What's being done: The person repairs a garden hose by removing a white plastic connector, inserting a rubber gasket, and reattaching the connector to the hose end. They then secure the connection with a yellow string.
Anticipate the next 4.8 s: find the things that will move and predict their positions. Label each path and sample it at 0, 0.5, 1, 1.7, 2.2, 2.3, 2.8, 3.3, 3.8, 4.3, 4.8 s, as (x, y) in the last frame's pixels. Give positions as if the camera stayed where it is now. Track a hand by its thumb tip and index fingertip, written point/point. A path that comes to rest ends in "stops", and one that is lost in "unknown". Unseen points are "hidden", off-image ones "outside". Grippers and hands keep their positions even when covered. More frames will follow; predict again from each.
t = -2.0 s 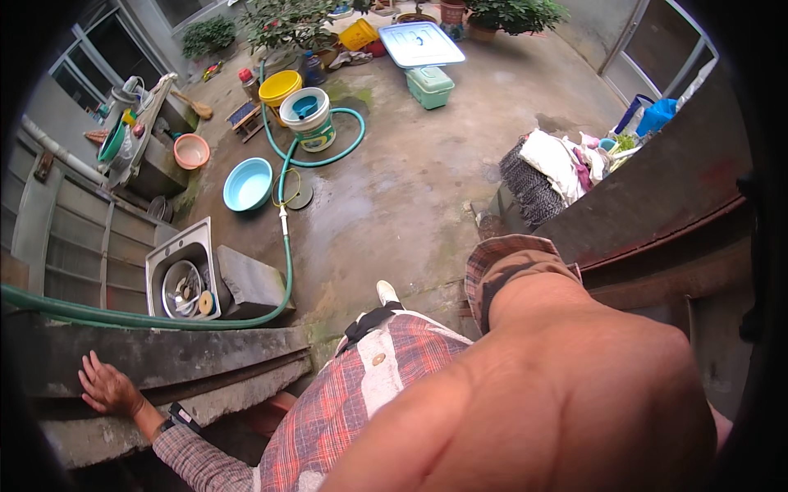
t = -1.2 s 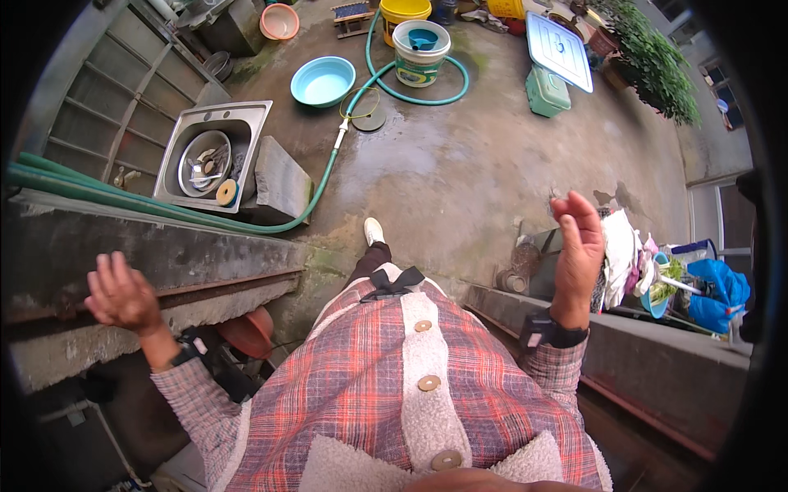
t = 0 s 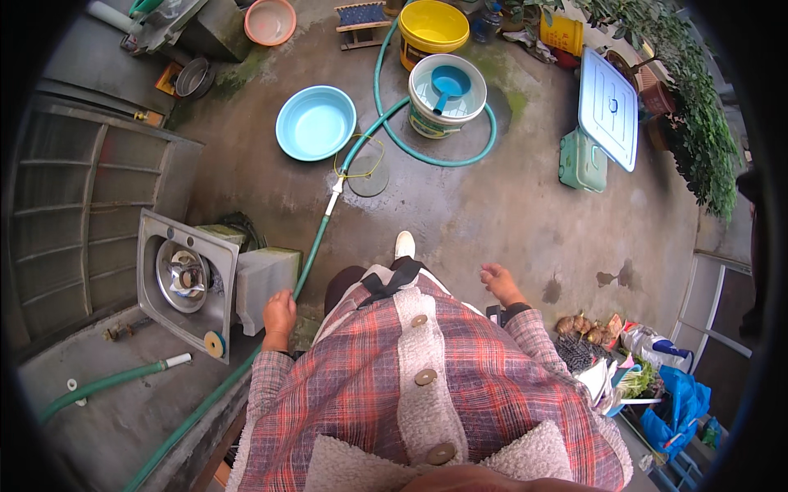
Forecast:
green hose with white elbow connector: (303, 280) (303, 252) (258, 314) (234, 375) (206, 406) (201, 412) (206, 392) (209, 359) (178, 400) stops
left hand: (290, 299)/(290, 293) (290, 262)/(291, 259) (276, 264)/(275, 260) (245, 397)/(242, 399) (211, 399)/(215, 409) (207, 404)/(213, 413) (206, 411)/(217, 418) (214, 419)/(224, 424) (261, 390)/(264, 397) (255, 393)/(257, 399) (156, 399)/(144, 406)
right hand: (480, 274)/(481, 269) (488, 235)/(489, 233) (464, 197)/(466, 195) (271, 206)/(271, 205) (252, 227)/(252, 225) (246, 231)/(247, 229) (286, 202)/(287, 199) (318, 175)/(321, 173) (346, 163)/(348, 163) (321, 171)/(322, 170) (304, 182)/(306, 180)

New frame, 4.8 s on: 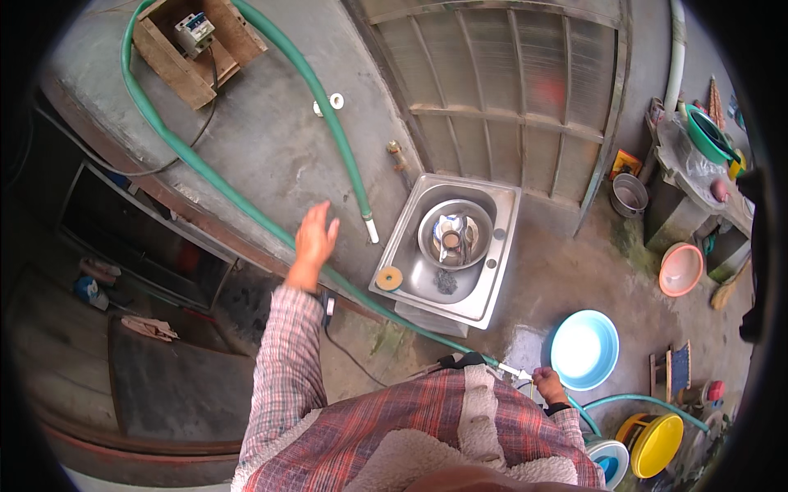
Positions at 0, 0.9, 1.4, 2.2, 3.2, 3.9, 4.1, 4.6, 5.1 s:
green hose with white elbow connector: (345, 285) (345, 285) (345, 285) (476, 352) (475, 363) (485, 360) (488, 362) (485, 365) (482, 361)
teal hose with white connector: (589, 418) (589, 418) (589, 418) (581, 409) (579, 419) (582, 433) (585, 432) stops
yellow string loop: (533, 390) (533, 390) (533, 390) (533, 400) (546, 425) (541, 408) (539, 394) (537, 411) (537, 396)
left hand: (335, 222)/(326, 204) (354, 160)/(354, 144) (422, 344)/(433, 337) (507, 377)/(511, 369) (514, 418)/(519, 406) (520, 426)/(526, 413) stops
right hand: (534, 373)/(535, 373) (501, 456)/(504, 457) (515, 462)/(518, 460) outside (523, 442)/(529, 435) (534, 421)/(534, 419) stops

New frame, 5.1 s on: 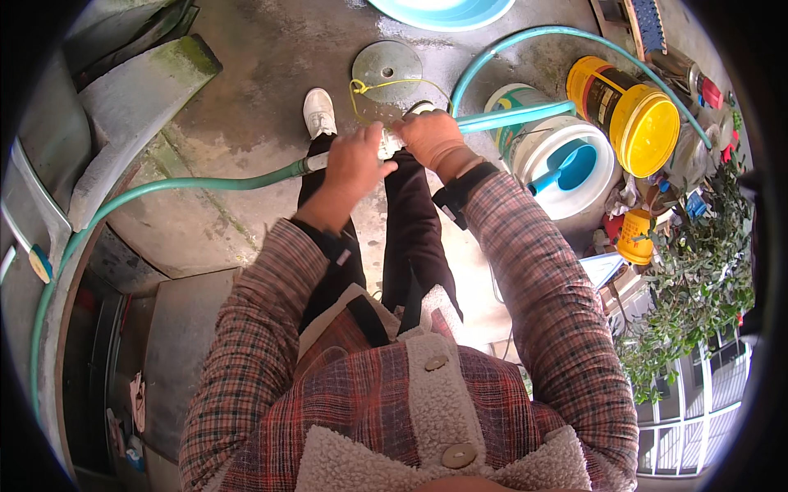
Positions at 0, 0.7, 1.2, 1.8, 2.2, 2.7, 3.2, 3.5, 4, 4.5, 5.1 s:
green hose with white elbow connector: (172, 183) (158, 181) (152, 186) (154, 180) (149, 163) (186, 121) (224, 90) (233, 86) (239, 89) (255, 98) (261, 103)
teal hose with white connector: (517, 117) (519, 118) (518, 115) (517, 95) (510, 77) (490, 51) stops
yellow string loop: (376, 85) (374, 94) (369, 108) (357, 98) (347, 99) (374, 68) (379, 59) stops
white rubber gasket: hidden hidden hidden hidden (337, 152) (320, 117) (335, 112) (337, 116) (335, 121) (344, 123) (350, 122)
left hand: (388, 162)/(375, 129) (386, 173)/(378, 152) (380, 174)/(374, 154) (351, 190)/(352, 168) (351, 172)/(346, 136) (334, 128)/(326, 100) (342, 125)/(340, 96) (342, 127)/(343, 99) (337, 132)/(335, 105) (346, 137)/(350, 106) (339, 138)/(343, 112)
right hand: (406, 136)/(403, 132) (402, 141)/(400, 138) (400, 143)/(398, 141) (411, 119)/(406, 112) (417, 121)/(407, 112) (393, 96)/(383, 77) (335, 112)/(337, 107) (343, 115)/(343, 109) (335, 120)/(341, 115) (348, 121)/(347, 117) (346, 127)/(348, 117)

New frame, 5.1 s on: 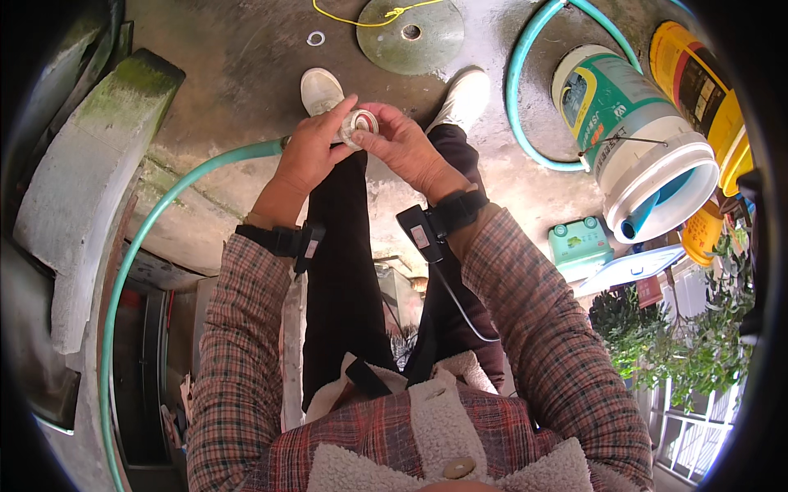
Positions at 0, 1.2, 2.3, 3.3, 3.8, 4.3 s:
green hose with white elbow connector: (166, 199) (159, 140) (186, 108) stops
white rubber gasket: (315, 38) (315, 38) (324, 41) (335, 68) (358, 67) (354, 69)
white rubber gasket: (362, 124) hidden (406, 35) hidden hidden (372, 68)
left hand: (351, 146)/(349, 107) (303, 83)/(313, 68) (325, 46)/(318, 43) (336, 76)/(342, 74) (354, 74)/(360, 75) (353, 77)/(360, 75)
right hand: (356, 134)/(358, 115) (407, 100)/(399, 96) (407, 45)/(405, 30) (369, 83)/(367, 80) (379, 66)/(377, 61) (377, 69)/(377, 69)

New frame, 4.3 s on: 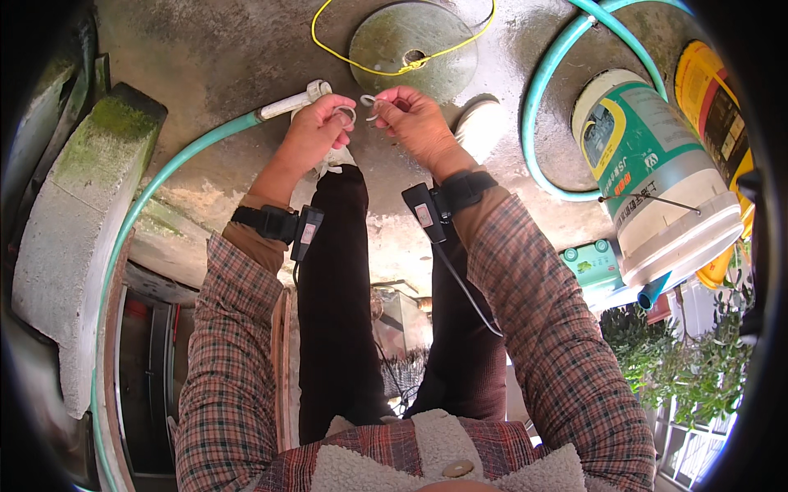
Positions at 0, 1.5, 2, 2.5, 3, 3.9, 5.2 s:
teal hose with white connector: (589, 12) (572, 1) (662, 155) (703, 293) (560, 435) outside outside
yellow string loop: (411, 66) (411, 104) (496, 356) (591, 478) outside outside outside
white rubber gasket: (368, 106) (466, 128) hidden hidden hidden outside hidden
left hand: (347, 117)/(355, 112) (325, 43)/(307, 26) (438, 438)/(412, 454) outside outside outside outside
right hand: (374, 107)/(375, 106) (460, 128)/(461, 111) (647, 162)/(617, 181) (718, 368)/(705, 367) (561, 486)/(557, 483) outside (240, 459)/(228, 459)

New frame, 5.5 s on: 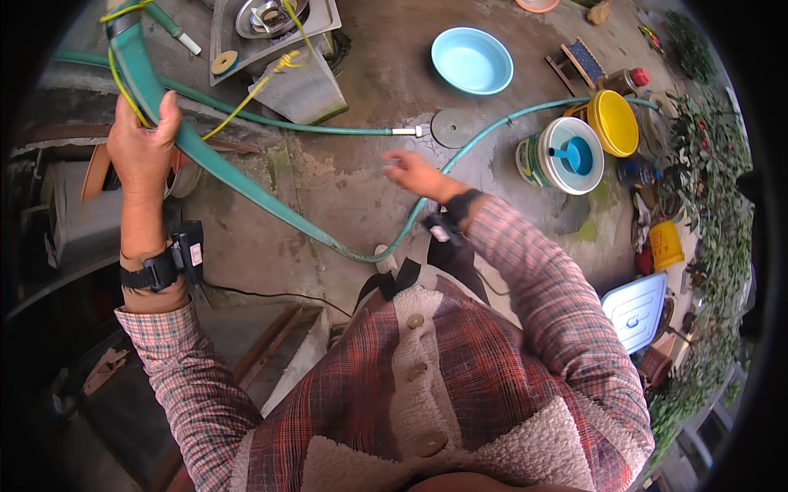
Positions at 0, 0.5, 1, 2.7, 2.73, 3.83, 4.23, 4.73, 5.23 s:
teal hose with white connector: (308, 229) (335, 186) (260, 137) outside outside outside outside (151, 1) (206, 28)
yellow string loop: (252, 92) (194, 23) (217, 27) outside outside outside outside outside (221, 13)
left hand: (172, 91)/(150, 93) (144, 73)/(119, 87) (176, 76)/(157, 85) outside outside outside/(134, 0) outside outside/(141, 8) (220, 25)/(203, 35)
right hand: (388, 171)/(387, 157) (556, 163)/(553, 163) (496, 18)/(488, 14) unknown

